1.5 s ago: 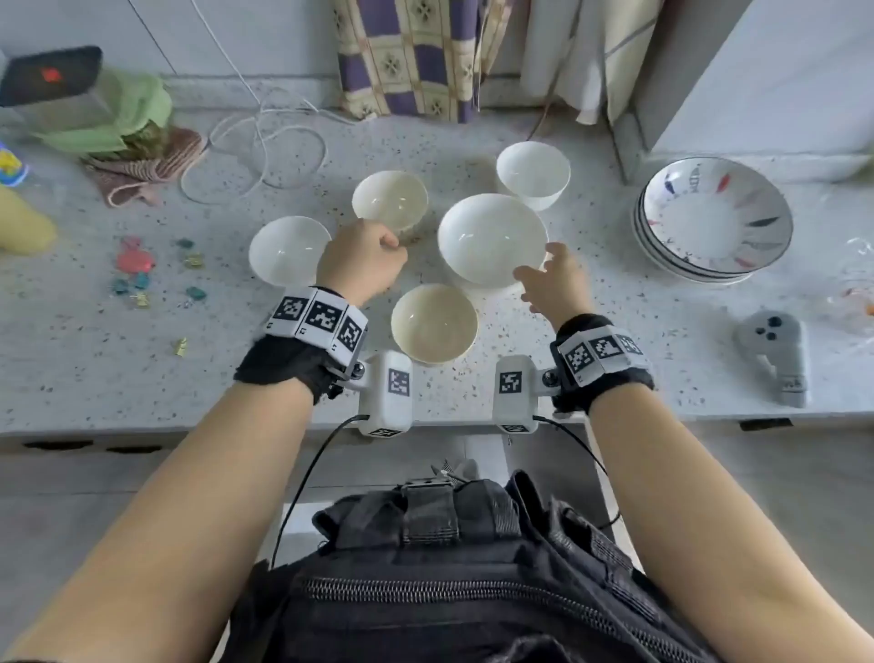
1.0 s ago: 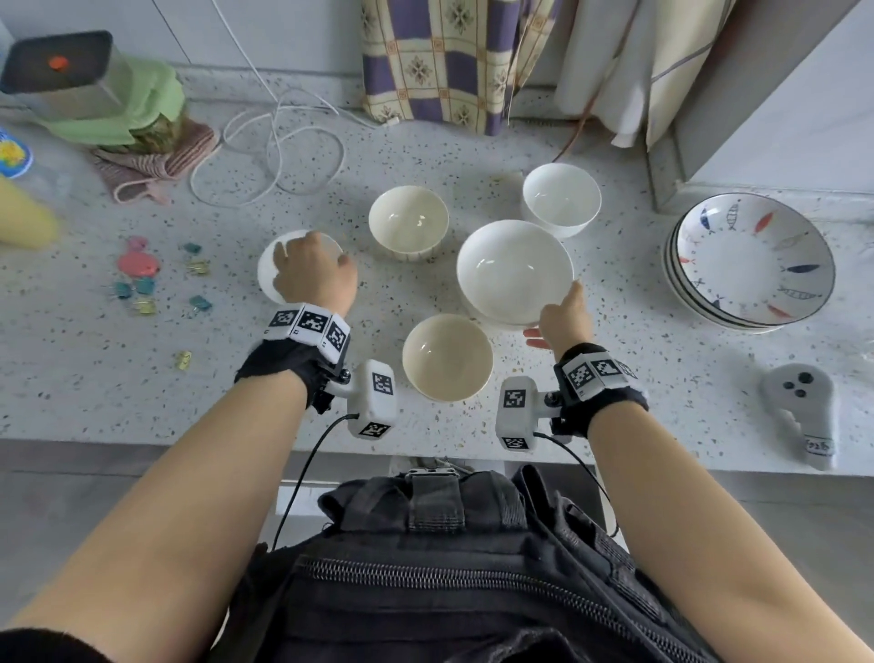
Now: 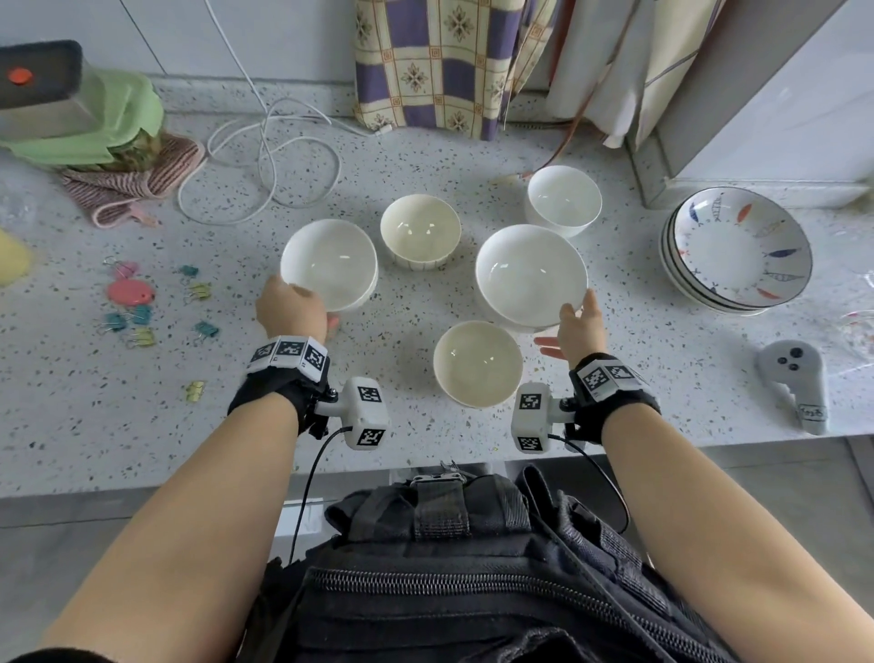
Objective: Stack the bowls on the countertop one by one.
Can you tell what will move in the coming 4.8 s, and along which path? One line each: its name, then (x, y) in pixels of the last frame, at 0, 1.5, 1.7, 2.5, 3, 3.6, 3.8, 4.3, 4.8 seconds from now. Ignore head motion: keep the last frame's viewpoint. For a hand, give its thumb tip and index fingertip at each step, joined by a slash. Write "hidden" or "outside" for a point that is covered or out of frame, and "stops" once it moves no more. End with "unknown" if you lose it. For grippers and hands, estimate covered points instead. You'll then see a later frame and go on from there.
small white bowl: (329, 265) (535, 275) (533, 277) (527, 281) stops
small white bowl: (563, 200) (563, 200) (563, 200) (563, 200) (574, 200) (565, 211) (552, 242) (536, 265) (537, 268)
left hand: (289, 290)/(292, 280) (498, 263)/(494, 256) (496, 265)/(489, 253) (496, 228)/(480, 249) (497, 233)/(484, 253) (479, 252)/(484, 255) (479, 260)/(477, 265) (486, 268)/(480, 262) (486, 270)/(482, 266)
right hand: (569, 311)/(574, 286) (565, 304)/(563, 298) (565, 303)/(559, 302) (581, 222)/(576, 231) (594, 231)/(589, 225) (602, 248)/(584, 239) (590, 272)/(572, 263) (578, 289)/(566, 288) (579, 284)/(568, 282)

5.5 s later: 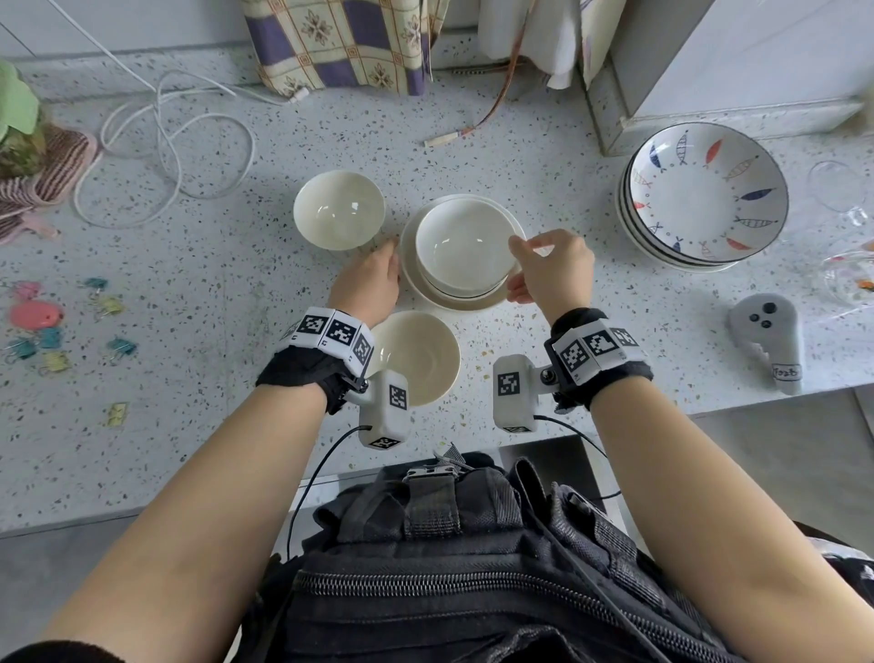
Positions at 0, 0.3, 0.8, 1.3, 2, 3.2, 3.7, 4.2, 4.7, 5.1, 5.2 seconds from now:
cream bowl: (412, 357) (412, 357) (411, 358) (435, 290) (486, 210) (469, 234) stops
cream bowl: (339, 211) (339, 211) (339, 211) (339, 211) (339, 211) (339, 211) (339, 211) (339, 211) (339, 211) (331, 198) (336, 171)
left hand: (398, 251)/(399, 260) (383, 282)/(382, 301) (360, 297)/(360, 315) (355, 269)/(366, 276) (405, 248)/(408, 249) (420, 249)/(417, 202) (411, 257)/(426, 213) (402, 243)/(407, 201) (322, 236)/(295, 237) (309, 226)/(299, 231) (306, 200)/(299, 202)
right hand: (514, 241)/(520, 244) (513, 278)/(503, 317) (451, 374)/(446, 379) (481, 313)/(479, 322) (533, 240)/(522, 249) (526, 235)/(510, 250) (523, 240)/(506, 253) (518, 213)/(510, 247) (531, 256)/(525, 279) (530, 253)/(521, 277) (528, 253)/(517, 276)

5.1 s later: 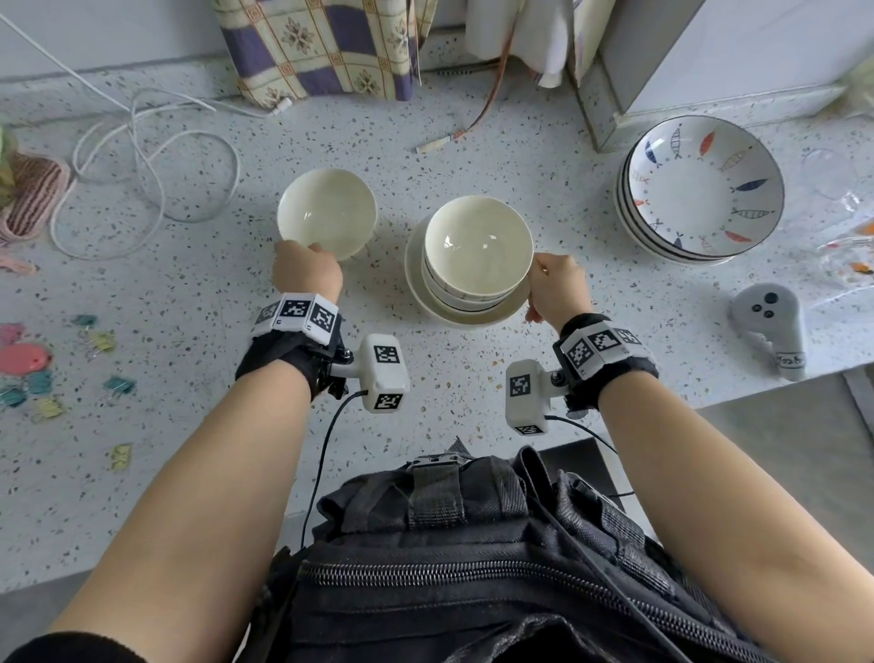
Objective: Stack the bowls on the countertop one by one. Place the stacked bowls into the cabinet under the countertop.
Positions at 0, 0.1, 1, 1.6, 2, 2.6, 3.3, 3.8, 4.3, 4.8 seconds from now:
large white bowl: (468, 273) (468, 273) (468, 273) (468, 273) (478, 283) (473, 308) (521, 541) outside (456, 584) (429, 464)
small white bowl: (471, 269) (471, 269) (471, 269) (471, 269) (469, 271) (473, 287) (507, 458) (492, 582) (456, 527) (430, 426)
small white bowl: (474, 260) (474, 260) (474, 260) (474, 260) (480, 264) (477, 287) (528, 526) outside (459, 578) (430, 455)
cream bowl: (478, 247) (478, 247) (478, 247) (478, 247) (474, 251) (479, 266) (519, 449) (505, 584) (461, 525) (432, 419)
cream bowl: (326, 215) (331, 188) (484, 228) (480, 234) (473, 232) (484, 245) (519, 407) (507, 533) (464, 493) (434, 399)
left hand: (309, 248)/(297, 252) (305, 223)/(296, 223) (431, 222)/(426, 218) (432, 232)/(423, 236) (399, 225)/(396, 226) (370, 290)/(378, 285) (402, 481)/(409, 460) (396, 605)/(404, 567) (362, 530)/(347, 491) (395, 485)/(366, 456)
right hand: (536, 261)/(530, 287) (534, 261)/(526, 286) (531, 258)/(523, 285) (531, 256)/(521, 287) (517, 271)/(507, 285) (516, 318)/(500, 305) (563, 516)/(538, 486) (544, 651)/(518, 613) (494, 567)/(476, 548) (453, 451)/(448, 444)

